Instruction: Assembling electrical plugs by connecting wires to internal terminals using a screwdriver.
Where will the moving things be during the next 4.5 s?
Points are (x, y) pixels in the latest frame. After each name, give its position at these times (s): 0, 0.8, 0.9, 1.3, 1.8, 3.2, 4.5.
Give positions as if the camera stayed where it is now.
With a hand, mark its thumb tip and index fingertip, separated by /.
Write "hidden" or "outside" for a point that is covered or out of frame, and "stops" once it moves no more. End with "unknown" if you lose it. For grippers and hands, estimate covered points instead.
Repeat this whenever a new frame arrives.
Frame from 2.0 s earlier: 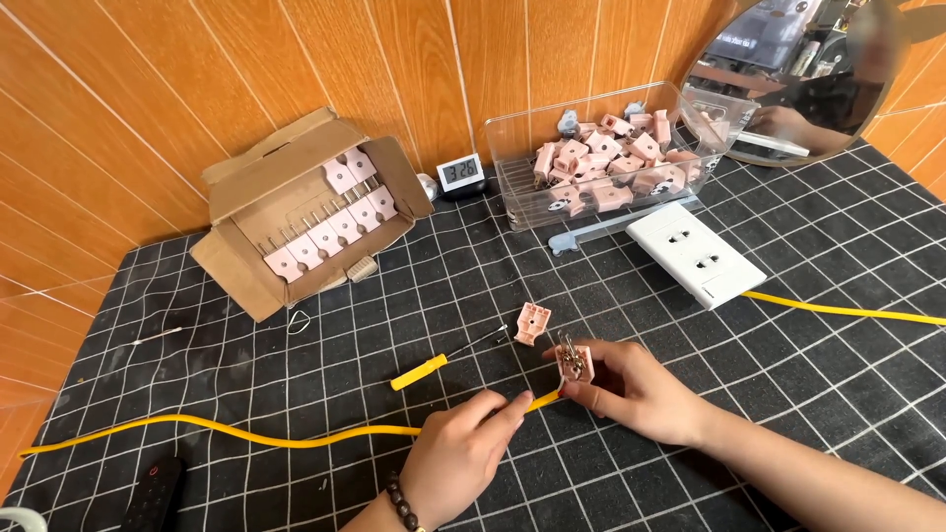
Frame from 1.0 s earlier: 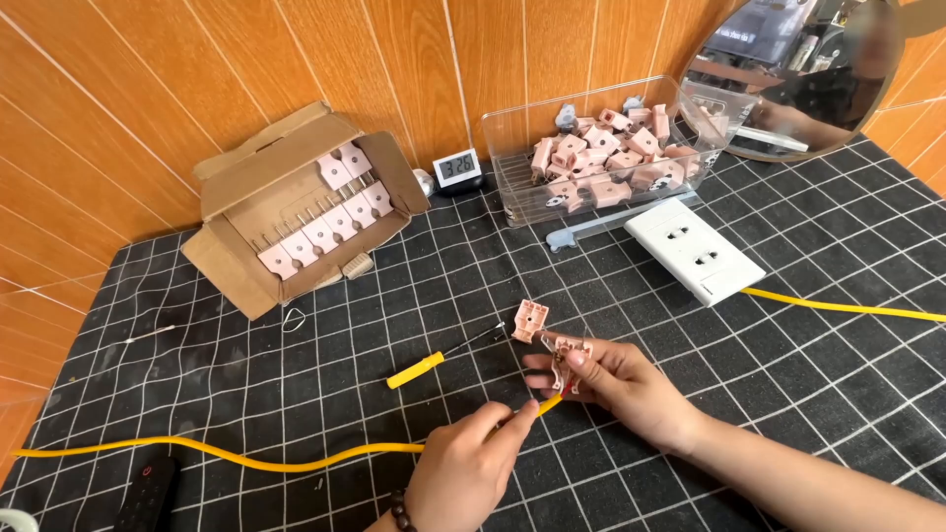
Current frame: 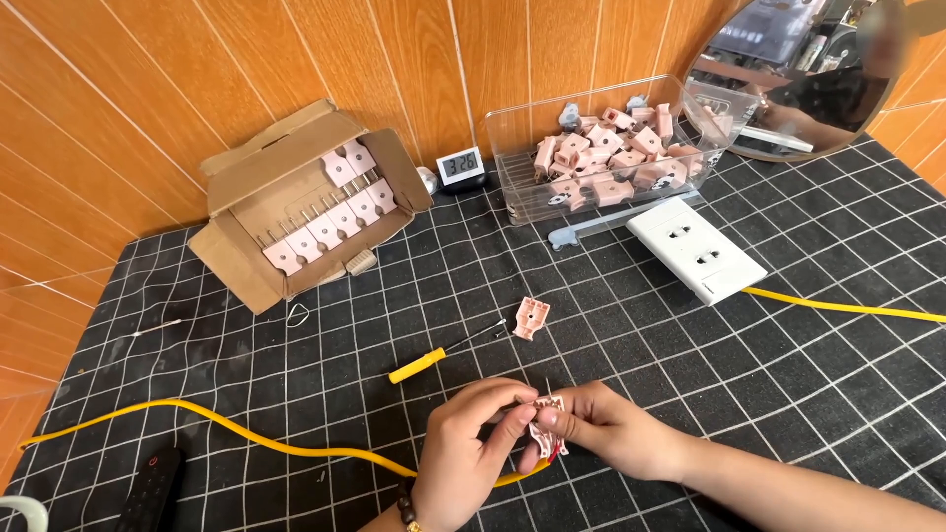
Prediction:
pink plug body with metal prongs: (547, 424) (549, 421) (549, 420) (551, 421) (553, 411) (568, 392) (570, 388)
pink plug cover half: (531, 316) (531, 316) (531, 316) (531, 316) (531, 316) (556, 402) (562, 389)
left hand: (528, 407)/(536, 398) (535, 408)/(538, 404) (536, 408)/(540, 404) (537, 407)/(544, 399) (526, 392)/(536, 372) (551, 432)/(564, 396) (562, 431)/(567, 393)
right hand: (539, 417)/(523, 454) (533, 431)/(528, 459) (534, 428)/(529, 457) (532, 430)/(526, 455) (541, 418)/(537, 443) (556, 396)/(541, 419) (549, 410)/(564, 417)

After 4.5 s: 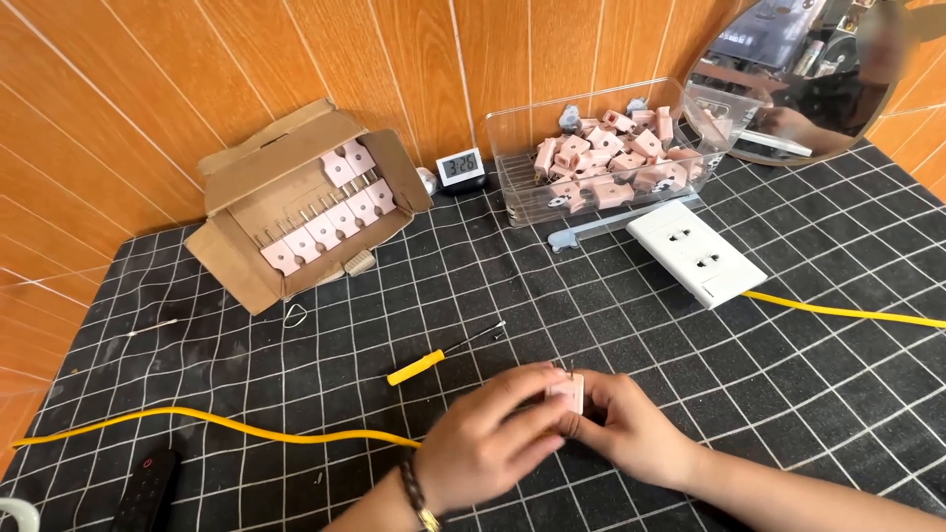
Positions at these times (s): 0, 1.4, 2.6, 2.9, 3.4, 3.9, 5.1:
pink plug body with metal prongs: (571, 393) (559, 409) (520, 375) (528, 388) (543, 410) (546, 409) (582, 336)
pink plug cover half: (563, 395) (559, 414) (522, 380) (529, 392) (541, 415) (545, 414) (582, 339)
yellow plug cable: (281, 437) (276, 445) (267, 432) (264, 434) (265, 446) (267, 445) (287, 414)
yellow-handled screwdriver: (430, 361) (430, 361) (430, 361) (430, 361) (430, 361) (430, 361) (479, 391)
left hand: (563, 438)/(568, 398) (479, 378)/(488, 366) (517, 379)/(499, 330) (526, 395)/(513, 343) (542, 414)/(531, 360) (547, 416)/(536, 372) (489, 402)/(487, 379)
right hand: (549, 415)/(564, 422) (541, 437)/(523, 415) (603, 396)/(581, 363) (617, 426)/(609, 413) (571, 399)/(566, 404) (561, 403)/(545, 410) (578, 356)/(579, 338)

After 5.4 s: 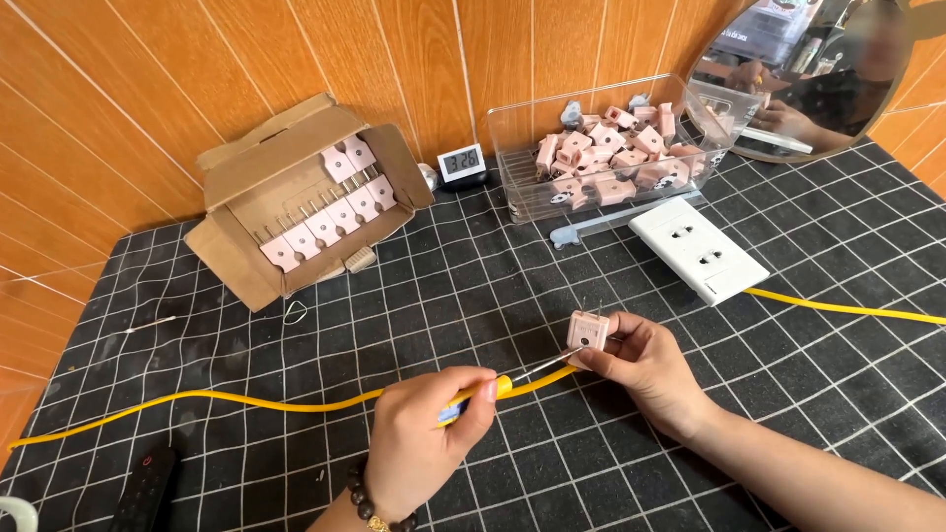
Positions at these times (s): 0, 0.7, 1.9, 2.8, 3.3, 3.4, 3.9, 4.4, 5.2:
yellow-handled screwdriver: (491, 390) (511, 395) (496, 396) (513, 405) (494, 405) (494, 407) (508, 415) (521, 416) (508, 416)
left hand: (493, 389)/(493, 379) (527, 414)/(515, 380) (512, 395)/(498, 391) (521, 407)/(516, 413) (502, 407)/(497, 394) (504, 407)/(496, 397) (522, 416)/(507, 403) (526, 421)/(536, 423) (542, 428)/(532, 387)
right hand: (580, 358)/(584, 338) (578, 361)/(593, 351) (581, 357)/(590, 340) (579, 360)/(602, 349) (578, 362)/(574, 339) stops

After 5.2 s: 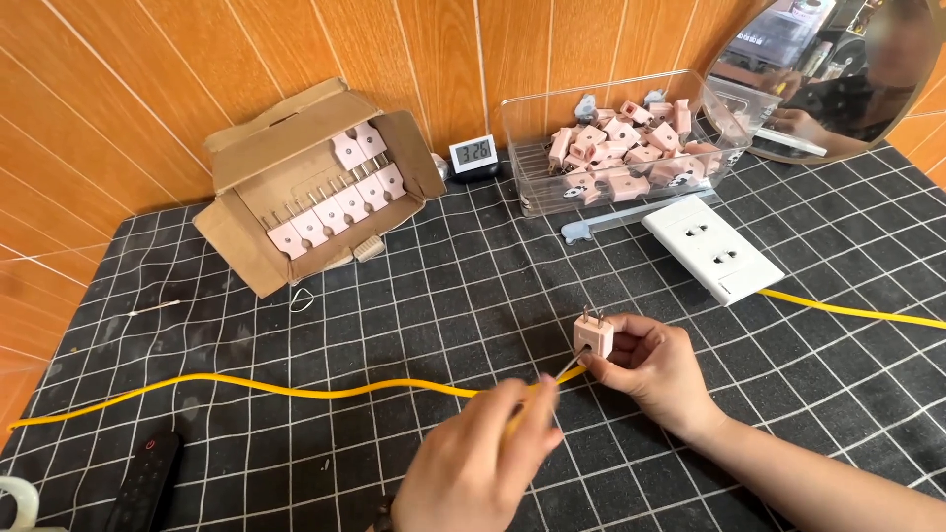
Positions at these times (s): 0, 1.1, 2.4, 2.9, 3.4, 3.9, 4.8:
pink plug body with metal prongs: (593, 338) (590, 339) (582, 335) (609, 367) (573, 418) (564, 457) (565, 371)
pink plug cover half: (588, 343) (585, 344) (582, 335) (603, 367) (573, 413) (564, 454) (565, 367)
yellow plug cable: (296, 393) (294, 393) (293, 397) (300, 437) (269, 423) (257, 451) (270, 414)
yellow-handled screwdriver: (525, 411) (537, 412) (464, 346) (461, 364) stops
left hand: (557, 424)/(548, 382) (561, 435)/(537, 380) (467, 350)/(468, 332) (573, 441)/(584, 395) (573, 439)/(543, 434) (568, 454)/(527, 472) (555, 392)/(559, 372)
right hand: (586, 363)/(591, 332) (581, 363)/(581, 330) (605, 335)/(571, 311) (631, 367)/(577, 350) (584, 441)/(593, 419) (566, 485)/(577, 469) (579, 379)/(543, 367)

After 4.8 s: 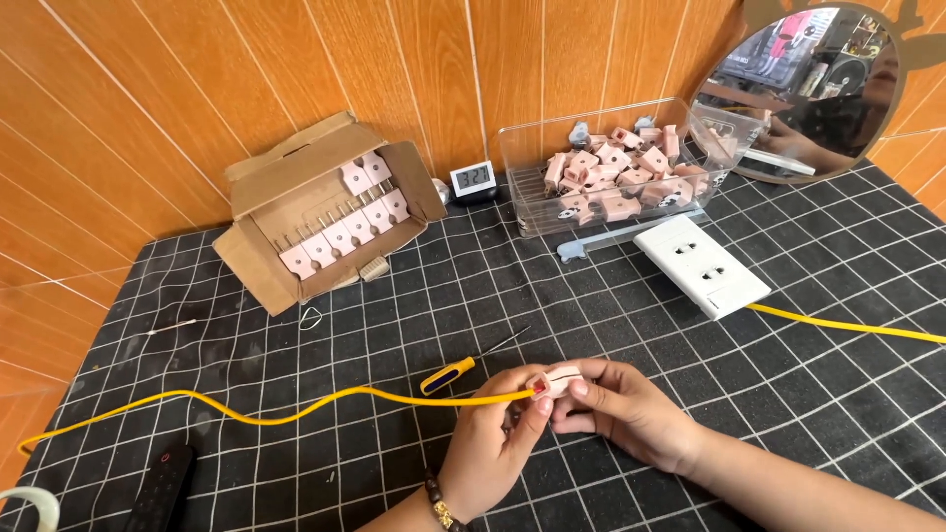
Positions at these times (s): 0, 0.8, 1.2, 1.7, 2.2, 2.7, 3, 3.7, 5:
pink plug body with metal prongs: (557, 381) (535, 391) (519, 378) (522, 408) (520, 394) (528, 398) (527, 397) stops
pink plug cover half: (557, 377) (536, 388) (519, 375) (522, 405) (520, 391) (528, 395) (527, 394) stops
yellow plug cable: (281, 421) (262, 413) (243, 414) (266, 431) (267, 414) stops
white power socket with yellow cord: (702, 266) (696, 266) (563, 389) (557, 463) (554, 431) stops
left hand: (547, 400)/(552, 382) (529, 402)/(525, 382) (516, 387)/(513, 375) (530, 411)/(522, 405) (530, 393)/(511, 392) (536, 401)/(511, 403) (534, 402)/(510, 404) (532, 401)/(512, 402) (532, 400)/(505, 409)
right hand: (572, 388)/(538, 378) (669, 295)/(724, 260) (581, 403)/(579, 379) (559, 442)/(591, 451) (563, 405)/(587, 435) (601, 410)/(586, 424) (619, 385)/(573, 388) (586, 406)/(557, 367) (576, 420)/(574, 421)

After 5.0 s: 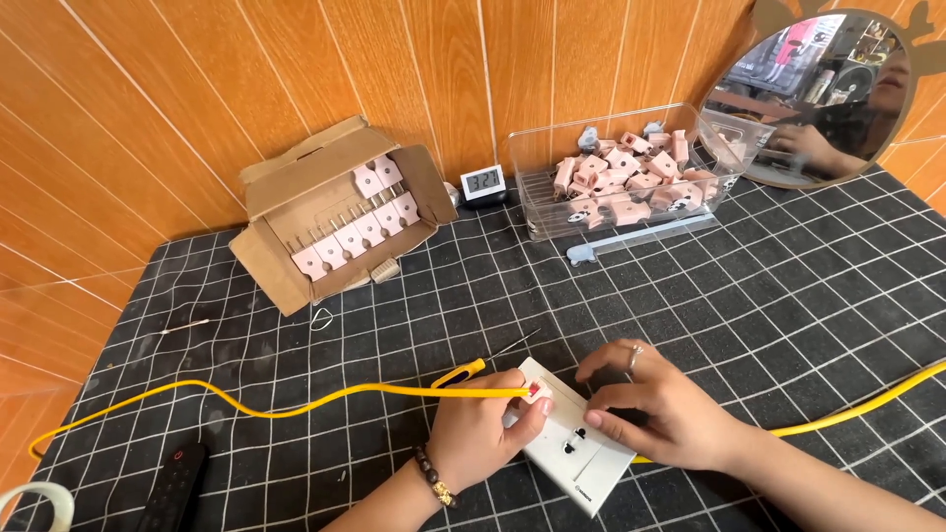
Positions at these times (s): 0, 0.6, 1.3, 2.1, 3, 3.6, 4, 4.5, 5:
right hand: (590, 421)/(588, 423) (607, 428)/(570, 354) (620, 412)/(583, 362) (602, 402)/(579, 347) (596, 398)/(567, 393) (590, 419)/(569, 343) (592, 422)/(575, 334) (586, 443)/(553, 385) (601, 525)/(558, 368)

